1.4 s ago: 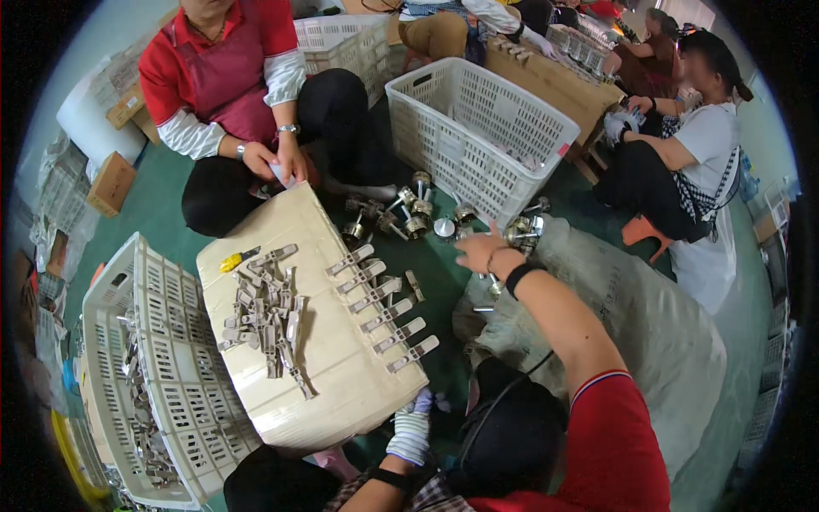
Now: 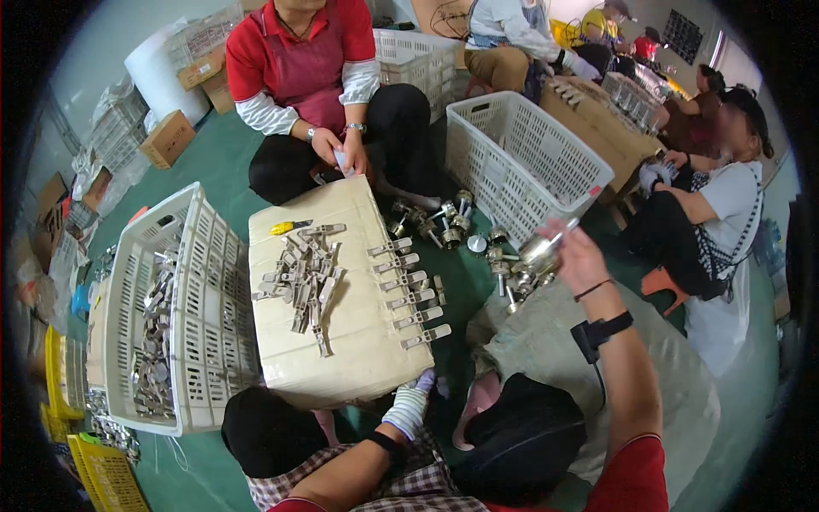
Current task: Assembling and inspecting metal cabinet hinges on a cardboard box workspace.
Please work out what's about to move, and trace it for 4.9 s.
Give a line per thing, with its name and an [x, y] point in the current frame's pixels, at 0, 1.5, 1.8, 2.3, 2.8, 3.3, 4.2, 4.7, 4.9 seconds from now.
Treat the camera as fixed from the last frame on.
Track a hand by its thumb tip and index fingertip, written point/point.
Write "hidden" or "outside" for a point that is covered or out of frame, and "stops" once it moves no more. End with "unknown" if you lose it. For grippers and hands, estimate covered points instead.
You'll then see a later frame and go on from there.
round metal holder with a shaft: [543, 246] [407, 355] [400, 361] stops
right hand: [563, 230]/[547, 225] [426, 367]/[411, 330] [428, 370]/[402, 339] [427, 373]/[400, 343] [426, 375]/[400, 345] [426, 372]/[401, 344] [423, 370]/[400, 340] stops

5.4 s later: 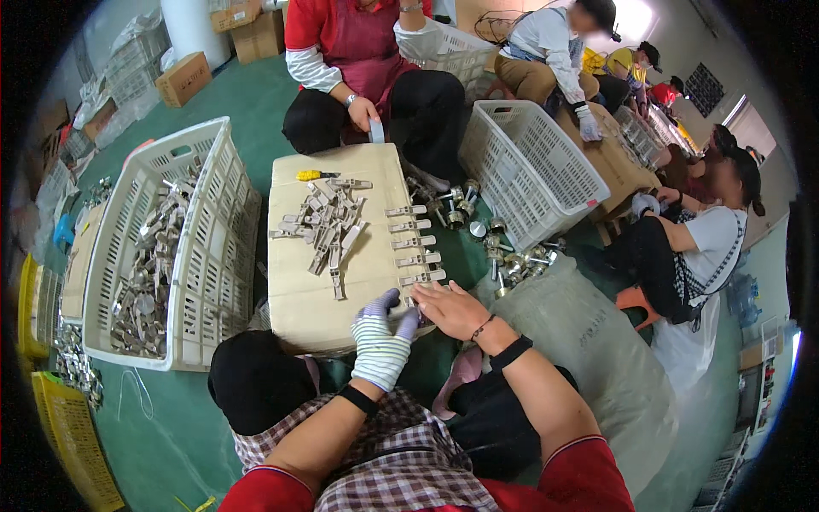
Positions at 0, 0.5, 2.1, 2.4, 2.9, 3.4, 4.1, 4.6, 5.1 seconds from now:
round metal holder with a shaft: [416, 314] [426, 311] [415, 292] [417, 285] [412, 283] [407, 278] [414, 271] [406, 259] [399, 252]
left hand: [417, 315]/[397, 294] [427, 332]/[415, 297] [413, 278]/[403, 276] [419, 273]/[411, 273] [405, 265]/[400, 268] [391, 270]/[381, 277] [421, 299]/[395, 271] [418, 282]/[401, 266] [400, 279]/[374, 260]
right hand: [422, 309]/[417, 292] [439, 281]/[441, 273] [440, 291]/[445, 289] [422, 302]/[427, 265] [424, 304]/[420, 260] [423, 297]/[414, 262] [423, 290]/[414, 258] [420, 283]/[405, 243] [419, 271]/[406, 236]

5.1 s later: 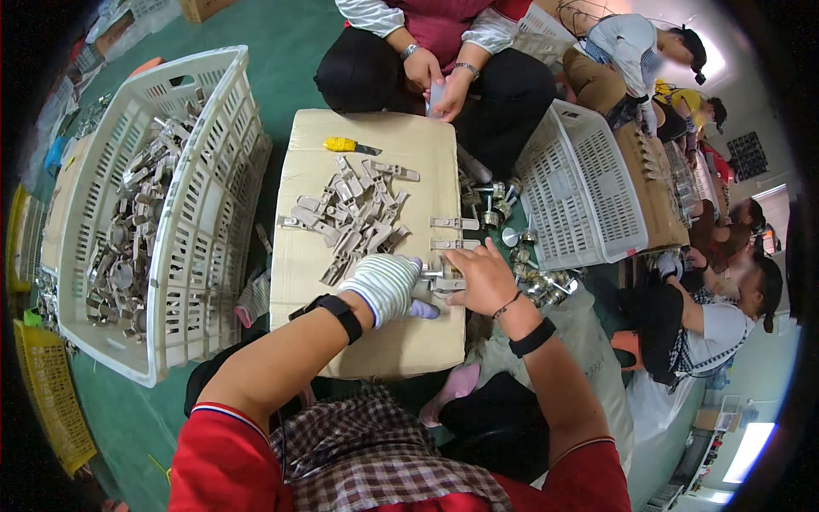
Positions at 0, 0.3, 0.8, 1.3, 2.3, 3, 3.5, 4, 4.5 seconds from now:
round metal holder with a shaft: [438, 274] [440, 269] [442, 260] [442, 254] [439, 233] [443, 236] [446, 230] [447, 219] [450, 203]
taped set of metal hinges: [449, 269] [449, 269] [452, 261] [449, 254] [457, 232] [457, 235] [463, 232] [460, 222] [454, 199]
left hand: [434, 313]/[406, 277] [439, 311]/[417, 269] [445, 281]/[423, 260] [434, 278]/[417, 252] [431, 264]/[419, 226] [434, 257]/[416, 236] [451, 269]/[425, 226] [464, 240]/[426, 226] [448, 209]/[441, 204]
right hand: [454, 299]/[449, 254] [456, 298]/[447, 250] [459, 290]/[450, 234] [455, 267]/[453, 229] [460, 250]/[451, 217] [463, 252]/[451, 215] [460, 242]/[448, 218] [455, 225]/[448, 198] [453, 227]/[457, 185]

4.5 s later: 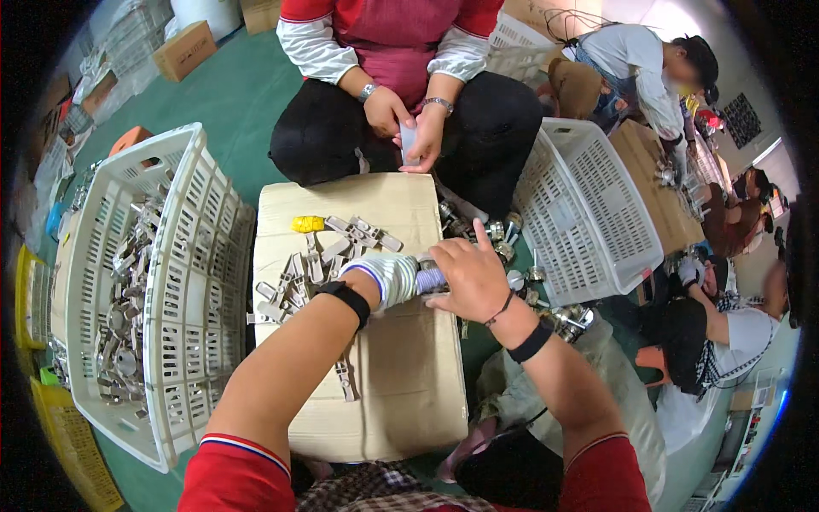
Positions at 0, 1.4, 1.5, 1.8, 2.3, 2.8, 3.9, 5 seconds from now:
round metal holder with a shaft: [430, 273] [421, 218] [416, 217] [419, 212] [425, 247] [431, 431] [433, 408] [430, 371]
taped set of metal hinges: [435, 266] [429, 215] [429, 216] [428, 210] [430, 247] [436, 431] [442, 407] [441, 373]
left hand: [429, 281]/[423, 271] [425, 235]/[424, 220] [427, 237]/[407, 222] [428, 235]/[402, 219] [416, 258]/[403, 253] [434, 449]/[407, 427] [445, 443]/[416, 412] [440, 396]/[411, 373]
right hand: [436, 301]/[435, 253] [431, 245]/[427, 200] [433, 242]/[428, 199] [433, 235]/[423, 185] [449, 258]/[436, 225] [464, 449]/[451, 421] [445, 431]/[441, 378] [444, 394]/[434, 350]

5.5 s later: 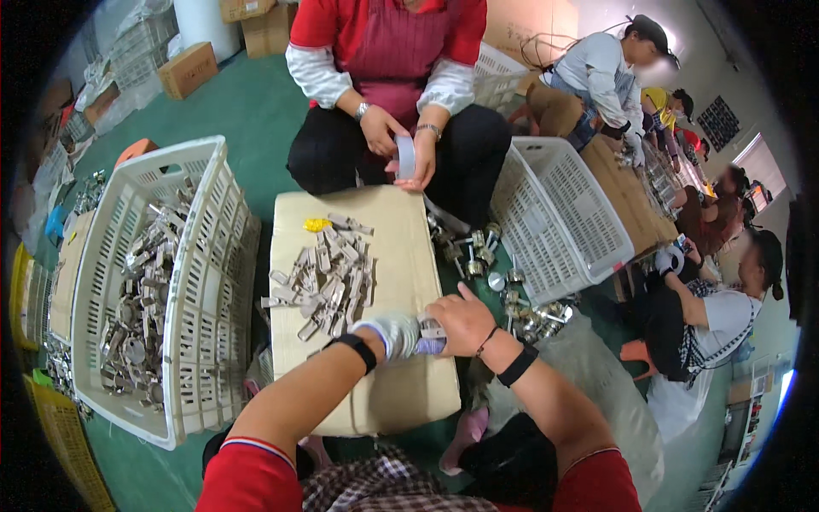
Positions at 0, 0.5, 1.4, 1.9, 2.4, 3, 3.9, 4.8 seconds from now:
round metal holder with a shaft: [429, 333] [429, 315] [427, 281] [423, 263] [422, 246] [417, 226] [419, 219] [432, 362]
taped set of metal hinges: [434, 332] [435, 314] [434, 280] [432, 262] [429, 243] [425, 225] [425, 217] [437, 361]
left hand: [436, 350]/[419, 336] [437, 335]/[414, 320] [437, 294]/[418, 283] [425, 279]/[405, 270] [435, 258]/[419, 247] [431, 243]/[419, 230] [422, 236]/[402, 222] [441, 387]/[426, 365]
right hand: [438, 350]/[434, 312] [439, 337]/[429, 288] [437, 302]/[427, 254] [431, 276]/[426, 250] [433, 265]/[425, 225] [429, 241]/[421, 211] [428, 233]/[420, 195] [441, 386]/[444, 342]

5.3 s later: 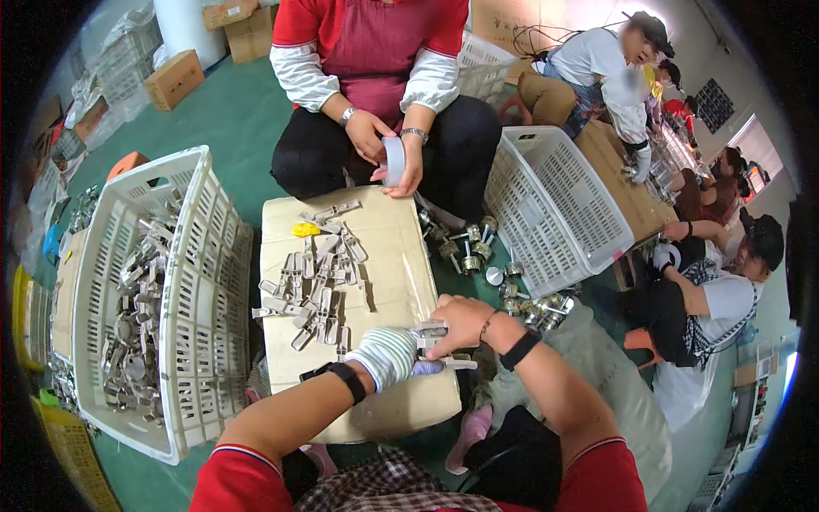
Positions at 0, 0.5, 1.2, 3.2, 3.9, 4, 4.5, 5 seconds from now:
round metal holder with a shaft: [426, 342] [423, 318] [423, 290] [410, 245] [439, 329] [436, 361] [360, 389] [400, 360]
taped set of metal hinges: [435, 342] [428, 314] [430, 294] [414, 243] [467, 336] [476, 351] [360, 342] [405, 318]
left hand: [441, 366]/[407, 351] [432, 332]/[422, 326] [433, 298]/[431, 291] [424, 256]/[410, 235] [444, 311]/[427, 340] [417, 317]/[453, 370] [275, 373]/[360, 440] [354, 341]/[409, 398]
right hand: [435, 357]/[438, 326] [435, 340]/[425, 299] [433, 311]/[421, 272] [422, 263]/[409, 222] [463, 300]/[440, 301] [510, 273]/[453, 308] [494, 382]/[437, 340] [473, 353]/[437, 344]

